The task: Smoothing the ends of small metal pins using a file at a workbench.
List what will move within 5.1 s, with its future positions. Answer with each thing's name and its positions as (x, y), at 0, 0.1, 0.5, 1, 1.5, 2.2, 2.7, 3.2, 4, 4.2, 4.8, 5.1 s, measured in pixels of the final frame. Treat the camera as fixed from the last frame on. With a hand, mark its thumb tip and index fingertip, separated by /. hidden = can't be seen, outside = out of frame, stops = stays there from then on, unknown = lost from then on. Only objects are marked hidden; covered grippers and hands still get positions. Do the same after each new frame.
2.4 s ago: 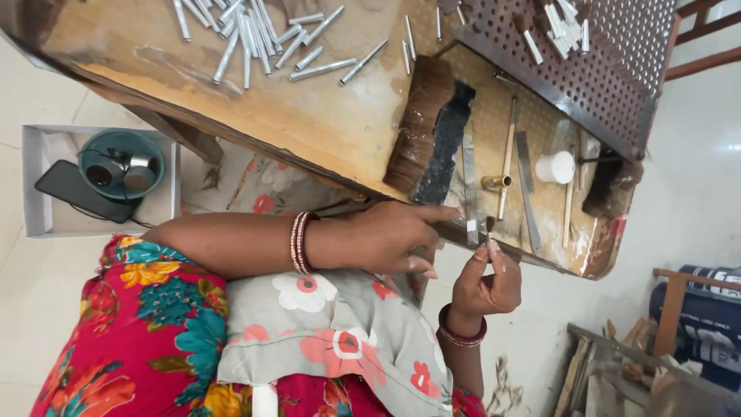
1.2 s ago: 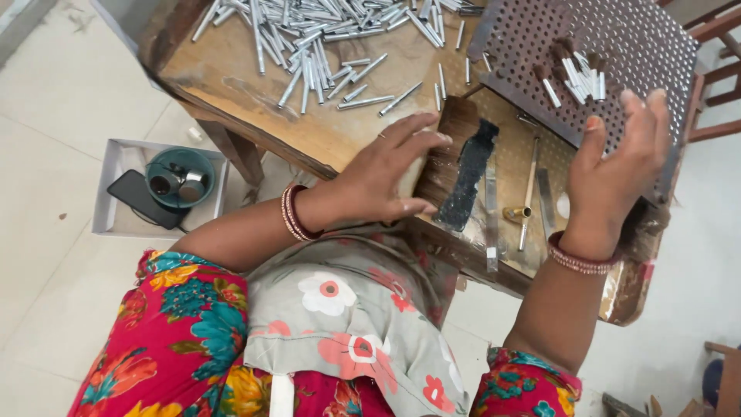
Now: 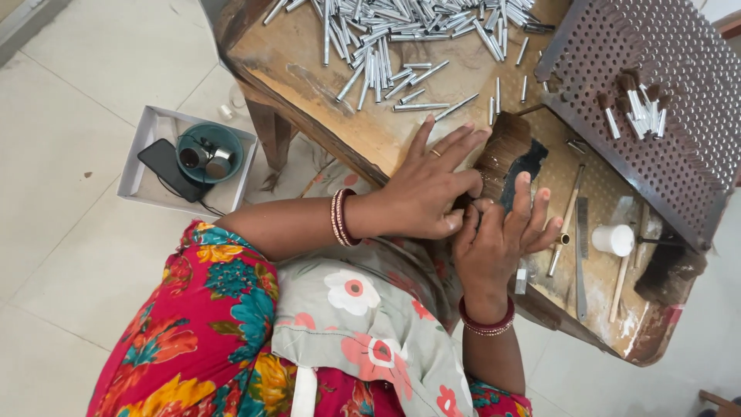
small brass cup mould: (560, 239) (560, 239) (560, 239) (560, 239) (572, 237) (573, 236) (574, 235) (576, 233) (566, 234) stops
tuft of brown bristles: hidden hidden (513, 226) (519, 253) (573, 244) hidden hidden hidden (564, 231) (576, 229) (558, 272) (547, 267)
left hand: (458, 214)/(467, 194) (463, 216)/(464, 203) (463, 216)/(466, 207) (513, 257)/(512, 250) (556, 243)/(613, 182) (573, 241)/(644, 190) (517, 171)/(507, 168) (505, 166)/(500, 156) (501, 172)/(497, 161) (509, 185)/(507, 171) (556, 270)/(548, 263) (545, 267)/(538, 263)
right hand: (473, 204)/(479, 207) (476, 206)/(482, 211) (513, 232)/(520, 234) (510, 262)/(518, 250) (590, 243)/(583, 245) (542, 256)/(600, 236) (542, 227)/(554, 233) (543, 223)/(560, 230) (564, 225)/(570, 224) (585, 228)/(583, 232) (577, 291)/(563, 279) (544, 277)/(547, 262)

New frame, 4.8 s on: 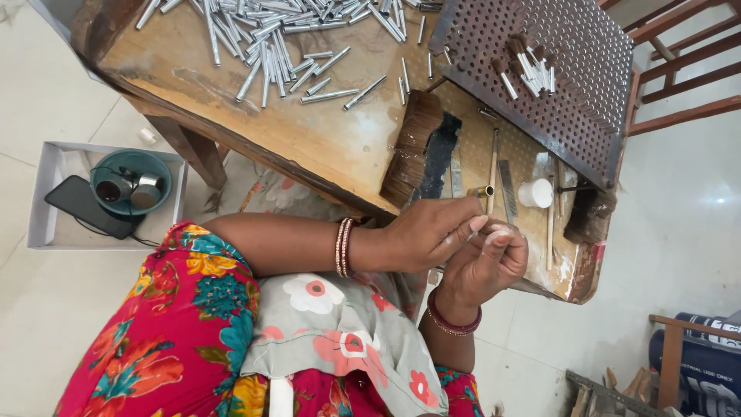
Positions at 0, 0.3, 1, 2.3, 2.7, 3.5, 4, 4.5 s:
thin brass rod: (492, 174) (492, 174) (492, 174) (492, 174) (492, 174) (492, 174) (497, 181) (455, 227)
small silver tube: hidden hidden hidden (455, 229) (447, 224) (444, 224) (437, 167) (429, 157)
tuft of brown bristles: (485, 229) (474, 227) (496, 222) (467, 235) hidden hidden hidden hidden
left hand: (479, 227)/(474, 223) (470, 227)/(465, 225) (325, 47)/(326, 40) (438, 230)/(454, 218) (435, 225)/(446, 216) (436, 230)/(445, 220) (437, 180)/(432, 180) (426, 165)/(428, 166)
right hand: (505, 243)/(493, 235) (474, 237)/(477, 223) (508, 228)/(508, 223) (472, 237)/(478, 232) (450, 261)/(482, 217) (453, 242)/(458, 228) (500, 201)/(507, 200) (464, 242)/(473, 239)

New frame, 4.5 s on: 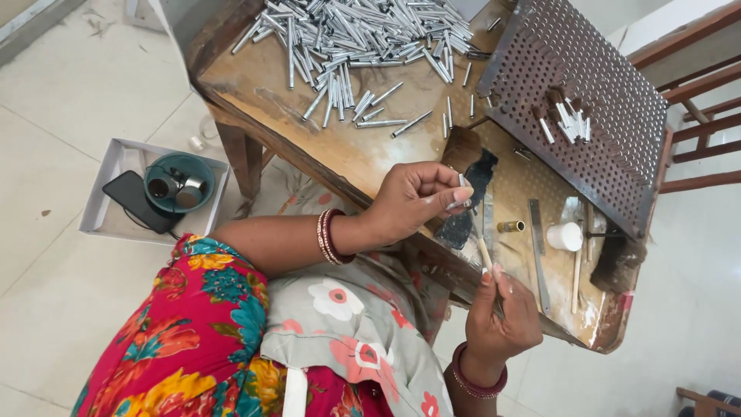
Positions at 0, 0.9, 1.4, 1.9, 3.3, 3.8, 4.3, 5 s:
thin brass rod: (484, 253) (524, 229) stops
small silver tube: (464, 185) (478, 237) (473, 257) (473, 261) (483, 309) hidden hidden hidden
tuft of brown bristles: hidden (476, 227) (471, 244) (472, 246) (481, 296) hidden hidden hidden
left hand: (461, 192)/(462, 194) (476, 244)/(464, 243) (473, 240)/(473, 238) (472, 239)/(469, 239) (436, 325)/(430, 313) (434, 203)/(447, 165) (457, 226)/(466, 155) (427, 170)/(424, 131)
right hand: (490, 270)/(499, 269) (479, 266)/(495, 251) (472, 272)/(477, 263) (468, 275)/(472, 268) (488, 317)/(491, 310) (610, 128)/(619, 131) (533, 239)/(519, 182) (444, 207)/(450, 203)

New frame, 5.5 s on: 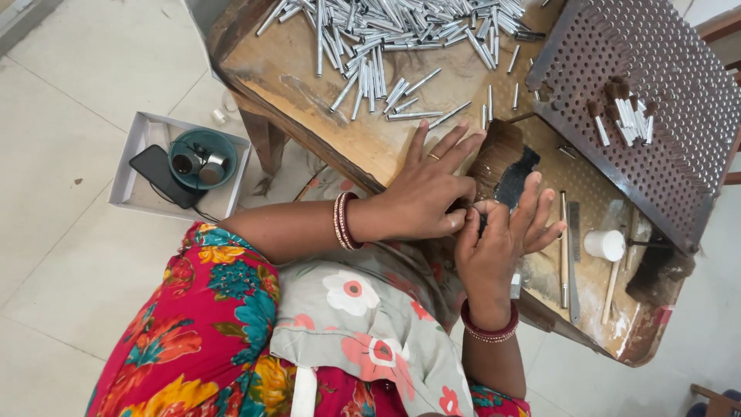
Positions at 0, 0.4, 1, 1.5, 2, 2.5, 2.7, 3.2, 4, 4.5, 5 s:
small brass cup mould: (555, 231) (555, 231) (555, 231) (561, 229) (566, 227) (570, 225) (569, 219) (566, 225) (553, 227) stops
tuft of brown bristles: hidden (509, 214) (508, 247) (567, 239) hidden hidden hidden hidden (571, 235) (540, 257) (535, 259)
left hand: (459, 218)/(456, 204) (459, 214)/(460, 204) (504, 248)/(495, 244) (551, 243)/(610, 193) (548, 246)/(616, 189) (522, 185)/(511, 176) (496, 160)/(484, 155) (481, 156)/(474, 149) (517, 203)/(522, 183) (540, 251)/(530, 248) (528, 256)/(522, 250)
right hand: (473, 210)/(479, 210) (509, 221)/(514, 224) (508, 258)/(511, 248) (574, 233)/(570, 234) (540, 240)/(603, 214) (535, 216)/(549, 225) (536, 212)/(547, 220) (533, 216)/(545, 224) (599, 244)/(586, 246) (562, 274)/(547, 265) (536, 262)/(538, 262)

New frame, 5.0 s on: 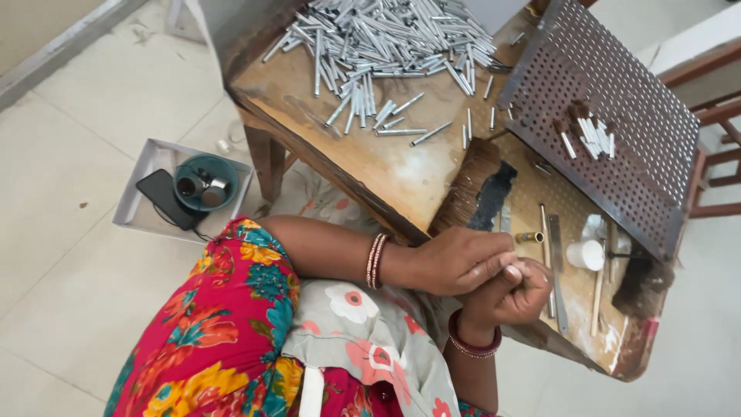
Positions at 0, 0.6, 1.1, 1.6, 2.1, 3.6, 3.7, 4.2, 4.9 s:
thin brass rod: (548, 257) (548, 257) (548, 257) (548, 257) (548, 257) (537, 232) (542, 244) (493, 259) (543, 259)
small silver tube: hidden hidden (498, 258) (495, 260) (489, 256) (480, 204) (475, 194) (474, 196) (488, 259)
tuft of brown bristles: (513, 263) (526, 263) (509, 267) (506, 268) hidden hidden hidden hidden (487, 252)
left hand: (506, 260)/(500, 255) (415, 105)/(423, 89) (477, 254)/(489, 243) (474, 256)/(489, 246) (474, 254)/(486, 245) (476, 217)/(471, 216) (473, 207)/(471, 206) (474, 207)/(471, 208) (485, 271)/(483, 257)
right hand: (514, 266)/(517, 267) (543, 267)/(542, 265) (527, 273)/(517, 263) (506, 266)/(513, 266) (509, 276)/(517, 268) (533, 251)/(543, 258) (541, 259)/(546, 264) (498, 271)/(507, 272) (481, 277)/(483, 265)

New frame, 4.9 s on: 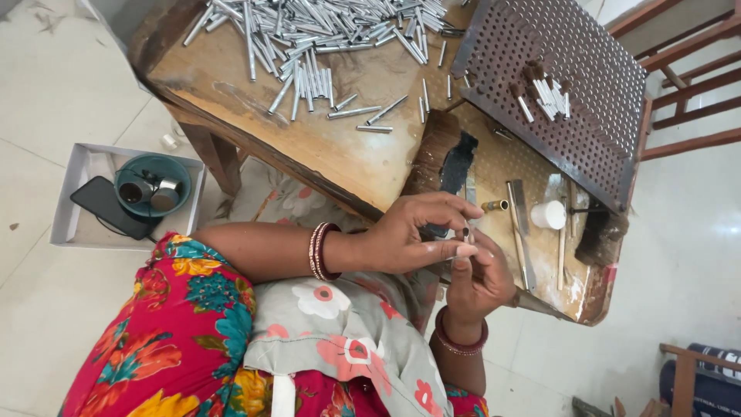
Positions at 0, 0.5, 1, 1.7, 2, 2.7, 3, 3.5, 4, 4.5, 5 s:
small silver tube: (467, 236) (461, 247) (467, 240) (489, 282) (477, 301) (569, 122) hidden hidden hidden hidden hidden
tuft of brown bristles: (465, 229) (458, 233) (474, 228) (490, 268) (477, 289) (561, 106) hidden hidden hidden hidden hidden
left hand: (463, 249)/(461, 235) (457, 226)/(456, 227) (463, 251)/(463, 246) (444, 306)/(435, 292) (423, 305)/(425, 297) (435, 198)/(439, 179) (414, 223)/(445, 160) (425, 169)/(416, 125) (414, 211)/(412, 199) (449, 209)/(436, 199) (461, 227)/(451, 225)
right hand: (461, 255)/(463, 243) (457, 264)/(465, 256) (458, 251)/(462, 253) (490, 290)/(493, 288) (481, 314)/(482, 307) (574, 139)/(576, 142) (517, 185)/(520, 176) (433, 205)/(438, 195) (427, 201)/(438, 203) (468, 221)/(476, 223) (468, 236)/(471, 228)

